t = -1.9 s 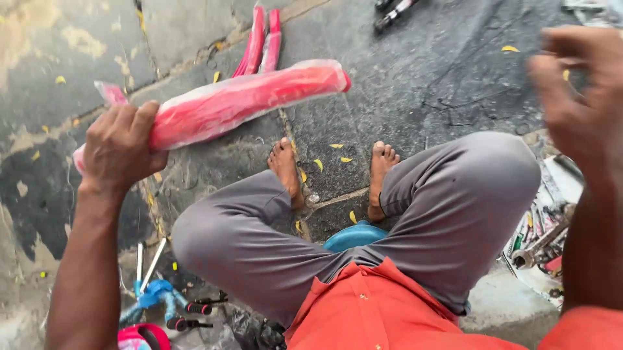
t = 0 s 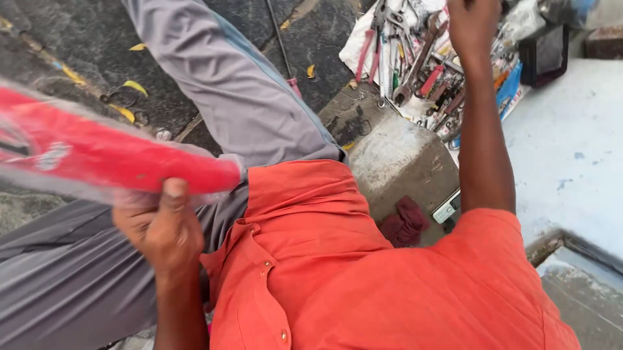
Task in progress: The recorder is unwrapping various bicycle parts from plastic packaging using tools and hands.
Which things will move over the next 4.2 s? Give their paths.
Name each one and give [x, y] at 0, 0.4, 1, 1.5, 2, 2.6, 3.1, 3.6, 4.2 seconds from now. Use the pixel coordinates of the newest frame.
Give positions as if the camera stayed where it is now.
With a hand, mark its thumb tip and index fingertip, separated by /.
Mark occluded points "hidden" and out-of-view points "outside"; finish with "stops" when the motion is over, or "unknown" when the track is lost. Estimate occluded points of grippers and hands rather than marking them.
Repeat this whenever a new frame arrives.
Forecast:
red mudguard in plastic wrap: [68, 144] [80, 141] [67, 143] [142, 99] [139, 102] [152, 93] outside outside outside
long metal nail: hidden hidden hidden hidden [266, 165] [262, 162] [245, 140] [243, 118] [240, 94]
left hand: [176, 181]/[158, 162] [209, 183]/[202, 163] [205, 182]/[194, 155] [204, 166]/[219, 173] [229, 160]/[233, 152] [238, 157]/[239, 157] [261, 101]/[251, 121] [352, 45]/[342, 18] [335, 71]/[350, 8]
right hand: outside [409, 103]/[403, 99] [413, 82]/[414, 80] [412, 78]/[424, 82] [275, 180]/[274, 172] [265, 181]/[265, 175] [338, 88]/[338, 84] [357, 44]/[358, 45] outside

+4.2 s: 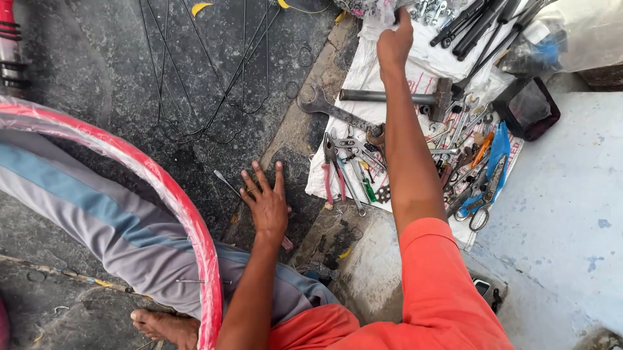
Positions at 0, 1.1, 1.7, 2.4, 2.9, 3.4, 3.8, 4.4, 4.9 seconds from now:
small silver bolt: hidden [438, 47] [454, 31] hidden hidden [236, 335] outside outside [218, 349]
left hand: [289, 208]/[278, 163] [286, 209]/[276, 165] [288, 210]/[279, 165] [286, 208]/[278, 163] [261, 201]/[248, 179] [224, 347]/[216, 338] outside outside [200, 349]/[210, 337]
right hand: [392, 35]/[406, 5] [467, 22]/[452, 26] [459, 29]/[455, 27] [427, 27]/[430, 27] [264, 158]/[267, 152] [242, 329]/[230, 322] outside/[229, 347] [229, 345]/[227, 339] [224, 340]/[221, 337]

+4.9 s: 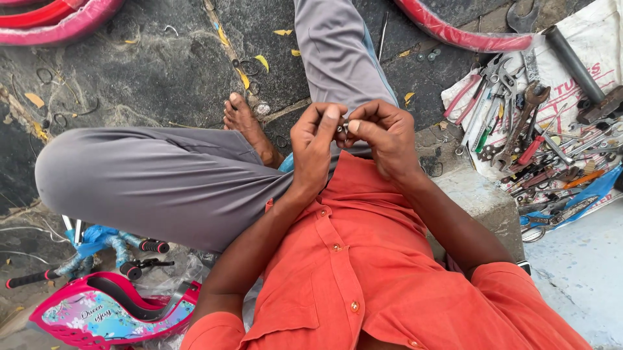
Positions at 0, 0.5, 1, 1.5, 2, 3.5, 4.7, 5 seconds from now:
red mudguard in plastic wrap: [438, 29] [438, 29] [438, 29] [438, 29] [438, 29] outside outside [237, 14]
long metal nail: hidden hidden hidden hidden hidden [303, 44] [378, 180] hidden
small silver bolt: [343, 127] [346, 118] [389, 74] hidden hidden hidden hidden hidden
left hand: [336, 112]/[343, 113] [336, 114]/[341, 116] [400, 112]/[417, 91] [431, 46]/[431, 38] [406, 41]/[407, 36] [296, 188]/[278, 102] [276, 71]/[281, 65] [270, 71]/[275, 54]
right hand: [354, 124]/[352, 120] [348, 123]/[349, 114] [397, 75]/[390, 68] [450, 68]/[450, 65] [502, 47]/[508, 39] [344, 13]/outside [397, 224]/[412, 211] [438, 78]/[440, 79]

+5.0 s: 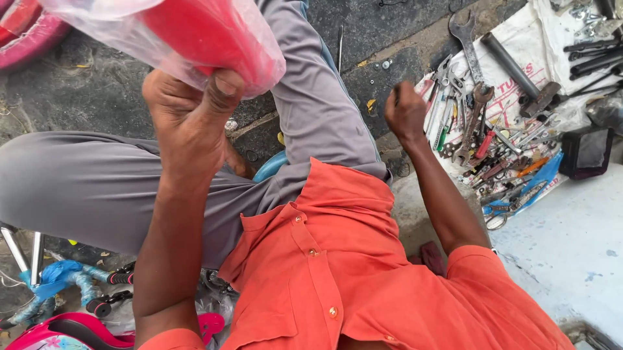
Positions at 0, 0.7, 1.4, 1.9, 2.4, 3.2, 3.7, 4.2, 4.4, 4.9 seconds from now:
red mudguard in plastic wrap: [200, 34] [208, 44] [219, 64] [239, 112] [258, 83] [295, 55] [305, 64] [309, 69] [306, 77] [303, 93]
black wire mudguard stay: hidden hidden hidden hidden hidden [469, 29] [414, 71] [416, 54] [410, 59] [372, 89]
small silver bolt: hidden [255, 98] [253, 146] [252, 167] [272, 150] [289, 147] [299, 144] [299, 147] stops
left hand: [232, 83]/[237, 69] [219, 88]/[237, 72] [261, 134]/[247, 111] [247, 180]/[233, 171] [279, 159]/[280, 148] [304, 148]/[295, 138] [310, 158]/[301, 146] [308, 161]/[297, 148] [306, 162]/[294, 151] [309, 165]/[299, 146]
right hand: [393, 92]/[395, 92] [259, 105]/[268, 95] [279, 83]/[256, 95] [232, 89]/[222, 59] [247, 66]/[248, 21] [467, 58]/[465, 58] [405, 77]/[459, 39] [411, 83]/[448, 36] [459, 67]/[494, 46] [333, 112]/[333, 99]

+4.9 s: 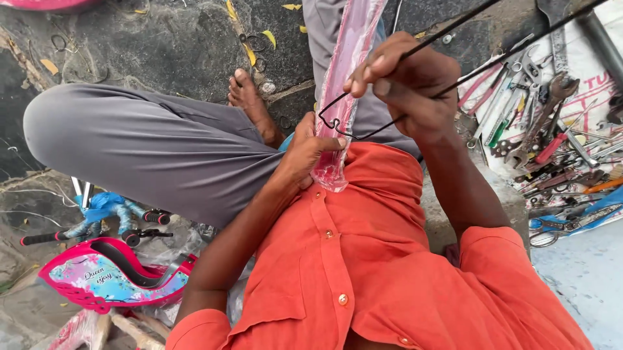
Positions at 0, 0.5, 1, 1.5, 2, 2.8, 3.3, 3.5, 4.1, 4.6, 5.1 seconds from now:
red mudguard in plastic wrap: [350, 58] [351, 55] [347, 57] [345, 45] [353, 42] [365, 58] [361, 48] [362, 52] [362, 51] [355, 64] [356, 63]
black wire mudguard stay: [438, 63] [411, 63] [409, 80] [393, 73] [379, 143] [430, 111] [411, 144] [419, 164] [419, 169] [412, 157] [419, 150]
left hand: [343, 141]/[335, 118] [342, 143]/[335, 119] [340, 143]/[336, 118] [335, 132]/[339, 111] [336, 138]/[340, 111] [334, 134]/[334, 132] [334, 137]/[331, 129] [334, 135]/[332, 127] [339, 132]/[335, 126] [335, 136]/[331, 129] [335, 139]/[328, 132]
right hand: [383, 86]/[387, 70] [364, 81]/[363, 75] [361, 116]/[346, 101] [336, 113]/[334, 72] [327, 193]/[358, 99] [358, 157]/[374, 83] [338, 209]/[366, 97] [380, 147]/[385, 97] [428, 59]/[433, 55] [346, 135]/[339, 125] [341, 135]/[336, 128]

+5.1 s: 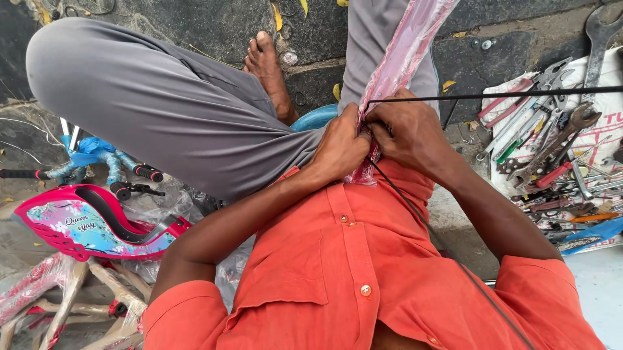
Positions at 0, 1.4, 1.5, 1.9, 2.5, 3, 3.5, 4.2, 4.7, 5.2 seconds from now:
red mudguard in plastic wrap: [404, 53] [401, 51] [402, 48] [400, 43] [401, 46] [408, 46] [409, 47] [329, 25] [316, 38] [284, 35]
black wire mudguard stay: [453, 160] [457, 171] [458, 175] [455, 162] [476, 152] [485, 148] [489, 144] [419, 40] [351, 20] [320, 12]
small silver bolt: hidden hidden hidden hidden hidden hidden hidden [296, 123] [308, 118] [309, 127]
left hand: [364, 131]/[357, 122] [366, 135]/[359, 122] [367, 135]/[359, 122] [368, 135]/[359, 120] [374, 142]/[365, 118] [381, 145]/[367, 117] [375, 144]/[365, 116] [306, 125]/[301, 120] [288, 98]/[309, 112] [277, 96]/[325, 109]
right hand: [374, 130]/[370, 121] [371, 131]/[371, 119] [369, 128]/[374, 121] [370, 128]/[376, 118] [371, 125]/[373, 117] [374, 125]/[378, 118] [370, 125]/[371, 115] [340, 84]/[393, 15] [338, 77]/outside [331, 75]/[273, 34]

